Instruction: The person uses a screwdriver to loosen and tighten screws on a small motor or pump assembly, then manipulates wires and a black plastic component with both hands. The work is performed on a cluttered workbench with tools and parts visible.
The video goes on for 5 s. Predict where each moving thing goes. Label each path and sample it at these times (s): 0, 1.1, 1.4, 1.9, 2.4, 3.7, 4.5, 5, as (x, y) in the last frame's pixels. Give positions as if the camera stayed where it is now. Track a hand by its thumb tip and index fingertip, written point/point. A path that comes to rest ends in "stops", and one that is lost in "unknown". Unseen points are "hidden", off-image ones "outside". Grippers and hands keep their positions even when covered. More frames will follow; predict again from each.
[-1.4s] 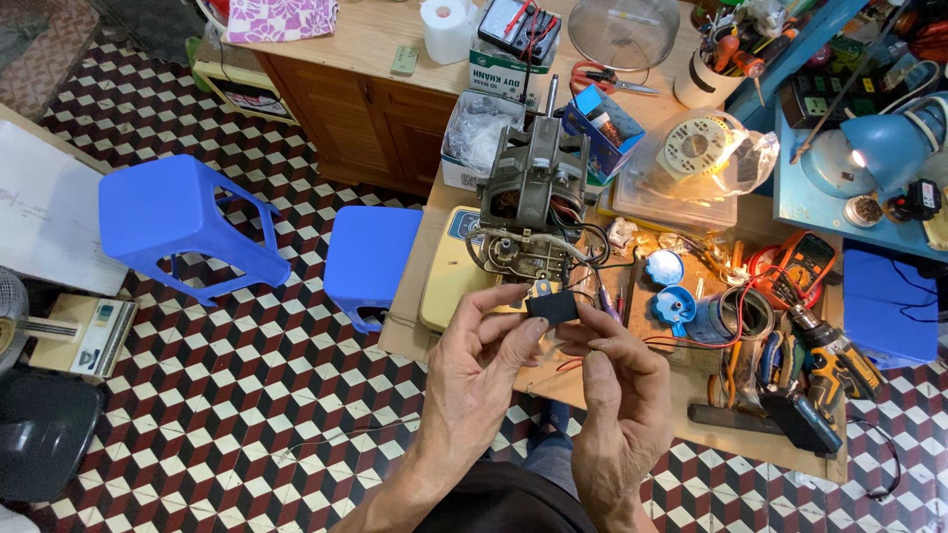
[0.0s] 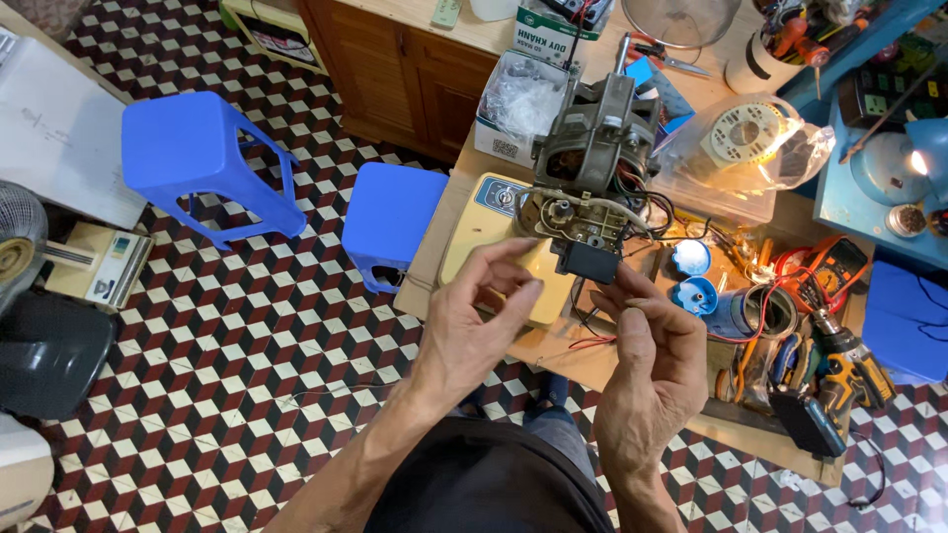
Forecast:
black box capacitor: (590, 264) (583, 273) (586, 278) (604, 265) (603, 258) (613, 238) (586, 217) (562, 251)
small metal screw: hidden hidden (668, 284) (610, 221) hidden hidden (600, 189) (600, 189)
left hand: (537, 288)/(528, 240) (578, 301)/(576, 241) (578, 310)/(577, 248) (592, 301)/(591, 234) (592, 292)/(593, 227) (619, 259)/(635, 263) (590, 233)/(609, 231) (564, 271)/(572, 258)
right hand: (637, 315)/(637, 304) (629, 330)/(630, 316) (668, 306)/(679, 288) (630, 251)/(627, 220) (620, 250)/(617, 218) (631, 214)/(620, 190) (630, 197)/(602, 169) (797, 152)/(813, 109)

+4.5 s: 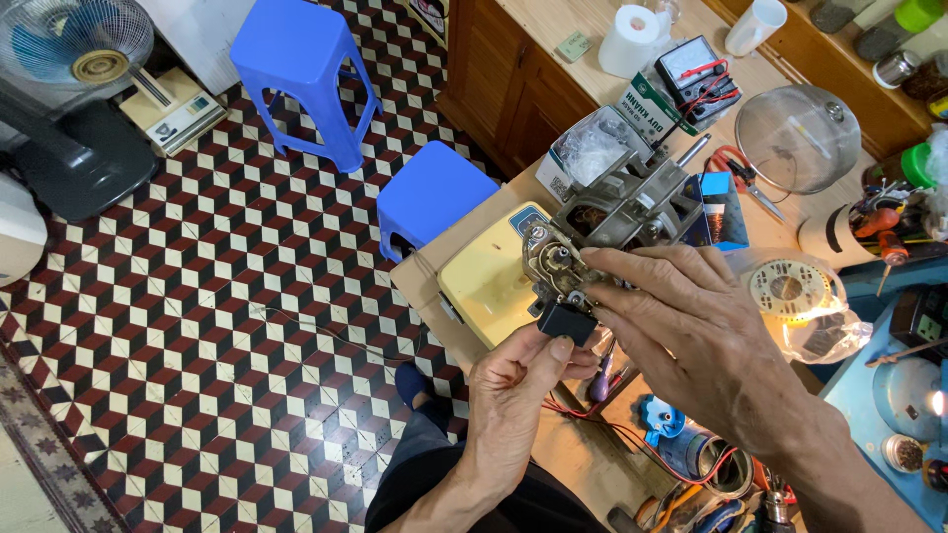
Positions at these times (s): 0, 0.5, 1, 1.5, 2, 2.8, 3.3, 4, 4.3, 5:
black box capacitor: (566, 323) (526, 342) (484, 334) (518, 300) (523, 300) (523, 293) (531, 290) stops
purple-handled screwdriver: (600, 381) (600, 381) (600, 381) (594, 356) (670, 386) (828, 297) (788, 260) (763, 252) (773, 258) (758, 268)
left hand: (560, 341)/(581, 347) (518, 362)/(534, 353) (478, 349)/(489, 344) (527, 330)/(501, 278) (532, 333)/(513, 279) (528, 327)/(521, 272) (537, 326)/(529, 269) stops
right hand: (609, 330)/(595, 292) (786, 379)/(819, 349) (681, 452)/(677, 440) (576, 365)/(596, 363) (679, 393)/(681, 391) (922, 306)/(857, 275) (788, 243)/(858, 207) (762, 229)/(842, 190) (757, 248)/(848, 207) (727, 255)/(830, 223)

